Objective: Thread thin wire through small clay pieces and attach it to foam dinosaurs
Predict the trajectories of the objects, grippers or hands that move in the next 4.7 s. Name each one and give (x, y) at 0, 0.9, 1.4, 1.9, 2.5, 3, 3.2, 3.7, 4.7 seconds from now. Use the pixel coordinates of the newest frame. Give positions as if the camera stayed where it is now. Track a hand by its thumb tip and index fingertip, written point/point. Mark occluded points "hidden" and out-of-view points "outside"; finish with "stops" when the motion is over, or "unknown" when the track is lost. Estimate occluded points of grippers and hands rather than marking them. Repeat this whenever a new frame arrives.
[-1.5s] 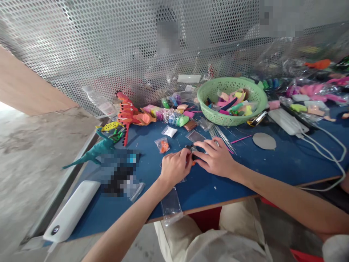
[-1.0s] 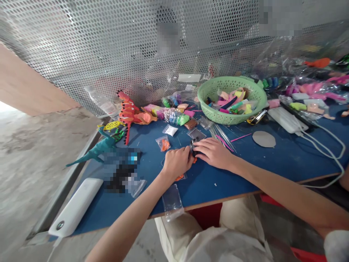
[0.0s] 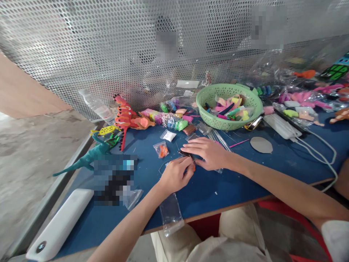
small bag of black clay: (186, 154) (189, 154) (184, 156) (185, 148) (186, 154) (181, 149) (187, 153) (189, 156) (192, 158)
left hand: (191, 165)/(191, 171) (192, 164)/(193, 171) (191, 168)/(194, 172) (184, 164)/(181, 162) (191, 161)/(188, 148) (185, 152)/(183, 152) (188, 155)/(186, 150) (186, 153)/(187, 153) (187, 155)/(189, 153)
right hand: (195, 160)/(182, 151) (193, 158)/(182, 151) (194, 158)/(180, 154) (186, 148)/(179, 145) (192, 150)/(186, 151) (191, 152)/(188, 146) (193, 146)/(191, 147) (191, 152)/(192, 151) (194, 153)/(194, 154)

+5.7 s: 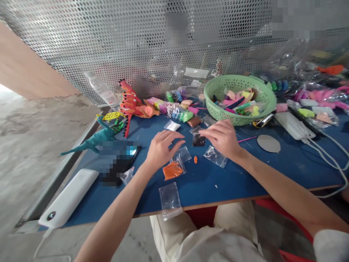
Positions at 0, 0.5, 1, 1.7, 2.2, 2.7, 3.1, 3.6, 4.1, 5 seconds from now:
small bag of black clay: (198, 138) (212, 128) stops
zip bag with orange clay lump: (173, 170) (173, 167) (177, 150) (164, 144) (161, 145) (163, 148) (170, 150) (171, 155) (175, 160) (177, 152)
small orange clay piece: (196, 159) (195, 158) (198, 147) (182, 198) (167, 196) (200, 135) hidden hidden hidden hidden
empty clear zip bag: (170, 201) (170, 201) (170, 201) (169, 200) (161, 203) (188, 160) stops
left hand: (183, 144)/(184, 140) (174, 180)/(170, 165) (183, 153)/(180, 154) (179, 143)/(173, 145) (174, 140)/(170, 147) (176, 144)/(170, 154) (181, 153)/(177, 158) (183, 156)/(179, 160) (185, 159)/(180, 163) (190, 155)/(184, 145)
right hand: (204, 137)/(199, 136) (195, 160)/(195, 160) (197, 151)/(195, 151) (184, 199)/(178, 196) (166, 198)/(170, 190) (198, 139)/(197, 139) (182, 154)/(180, 154) (179, 155)/(177, 154) (178, 156)/(179, 152) (187, 146)/(188, 148)

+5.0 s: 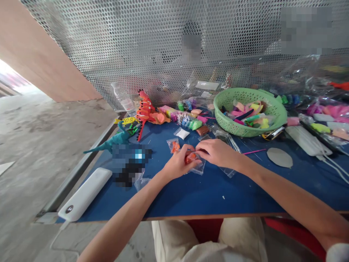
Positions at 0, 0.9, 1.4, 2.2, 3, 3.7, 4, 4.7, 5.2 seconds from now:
zip bag with orange clay lump: (191, 157) (199, 161) (202, 156) (200, 164) (200, 167) (267, 173) (203, 148) (183, 148) (181, 149)
empty clear zip bag: (198, 167) (198, 167) (198, 167) (198, 167) (198, 167) (189, 143) (191, 143) (183, 139) (183, 139)
empty clear zip bag: (189, 164) (189, 164) (189, 164) (189, 164) (189, 164) (186, 151) (187, 152) (171, 150) (171, 150)
small bag of orange clay bits: (174, 146) (174, 146) (174, 146) (174, 146) (174, 146) (163, 140) stops
left hand: (199, 162)/(194, 152) (199, 155)/(199, 153) (197, 152)/(198, 151) (195, 161)/(201, 159) (195, 160)/(197, 160) (184, 149)/(186, 140) (189, 151)/(191, 142) (200, 174)/(202, 155) (203, 169)/(205, 152)
right hand: (198, 152)/(198, 155) (205, 154)/(205, 158) (207, 149)/(205, 150) (204, 157)/(201, 160) (202, 161)/(201, 162) (272, 166)/(266, 164) (238, 146)/(230, 142) (241, 158)/(245, 161) (300, 178)/(308, 183)

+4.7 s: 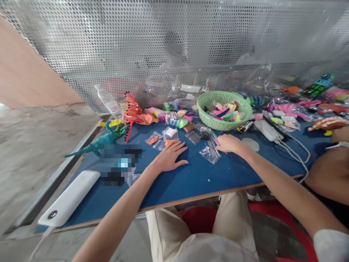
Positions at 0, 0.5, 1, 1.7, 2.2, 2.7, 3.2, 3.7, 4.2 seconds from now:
thin wire strand: hidden hidden (196, 156) (170, 138) (172, 138) (181, 136) (189, 134) stops
left hand: (187, 163)/(189, 148) (189, 157)/(190, 144) (191, 158)/(193, 164) (171, 134)/(176, 136) (175, 137)/(180, 141) (182, 144)/(183, 147) (187, 136)/(189, 133) stops
right hand: (220, 147)/(224, 149) (258, 153)/(262, 155) (221, 151)/(224, 153) (208, 157)/(207, 151) (194, 135)/(188, 120) (197, 137)/(193, 138) (193, 133)/(191, 134) stops

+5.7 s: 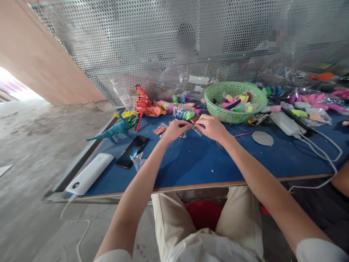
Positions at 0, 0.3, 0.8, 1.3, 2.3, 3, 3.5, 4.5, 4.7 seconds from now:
thin wire strand: (193, 126) (194, 130) (192, 138) (193, 136) (195, 127) (195, 123) (194, 125) (204, 123) (204, 123)
left hand: (192, 127)/(192, 128) (193, 131)/(193, 133) (190, 140)/(192, 143) (192, 136)/(192, 138) (193, 126)/(192, 130) (194, 123)/(191, 126) (191, 124)/(191, 129) (185, 122)/(185, 126) (185, 124)/(183, 130)
right hand: (196, 125)/(194, 127) (197, 129)/(195, 132) (195, 137)/(195, 139) (195, 137)/(197, 138) (198, 128)/(199, 130) (197, 124)/(198, 126) (198, 123)/(198, 125) (204, 122)/(204, 122) (205, 121)/(204, 122)

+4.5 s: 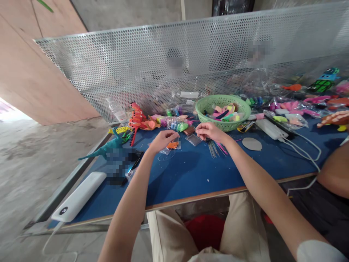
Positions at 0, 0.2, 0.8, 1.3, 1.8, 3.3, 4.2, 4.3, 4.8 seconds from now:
thin wire strand: (196, 134) (196, 134) (195, 138) (196, 142) (188, 136) stops
left hand: (179, 134)/(179, 138) (179, 136)/(178, 142) (181, 133)/(180, 141) (183, 134)/(182, 142) (185, 142)/(186, 146) (186, 136)/(185, 141) stops
right hand: (197, 133)/(197, 133) (197, 132)/(197, 133) (196, 136)/(196, 137) (196, 141)/(194, 140) (193, 134)/(190, 134) (190, 134)/(192, 136) (189, 136)/(190, 138) stops

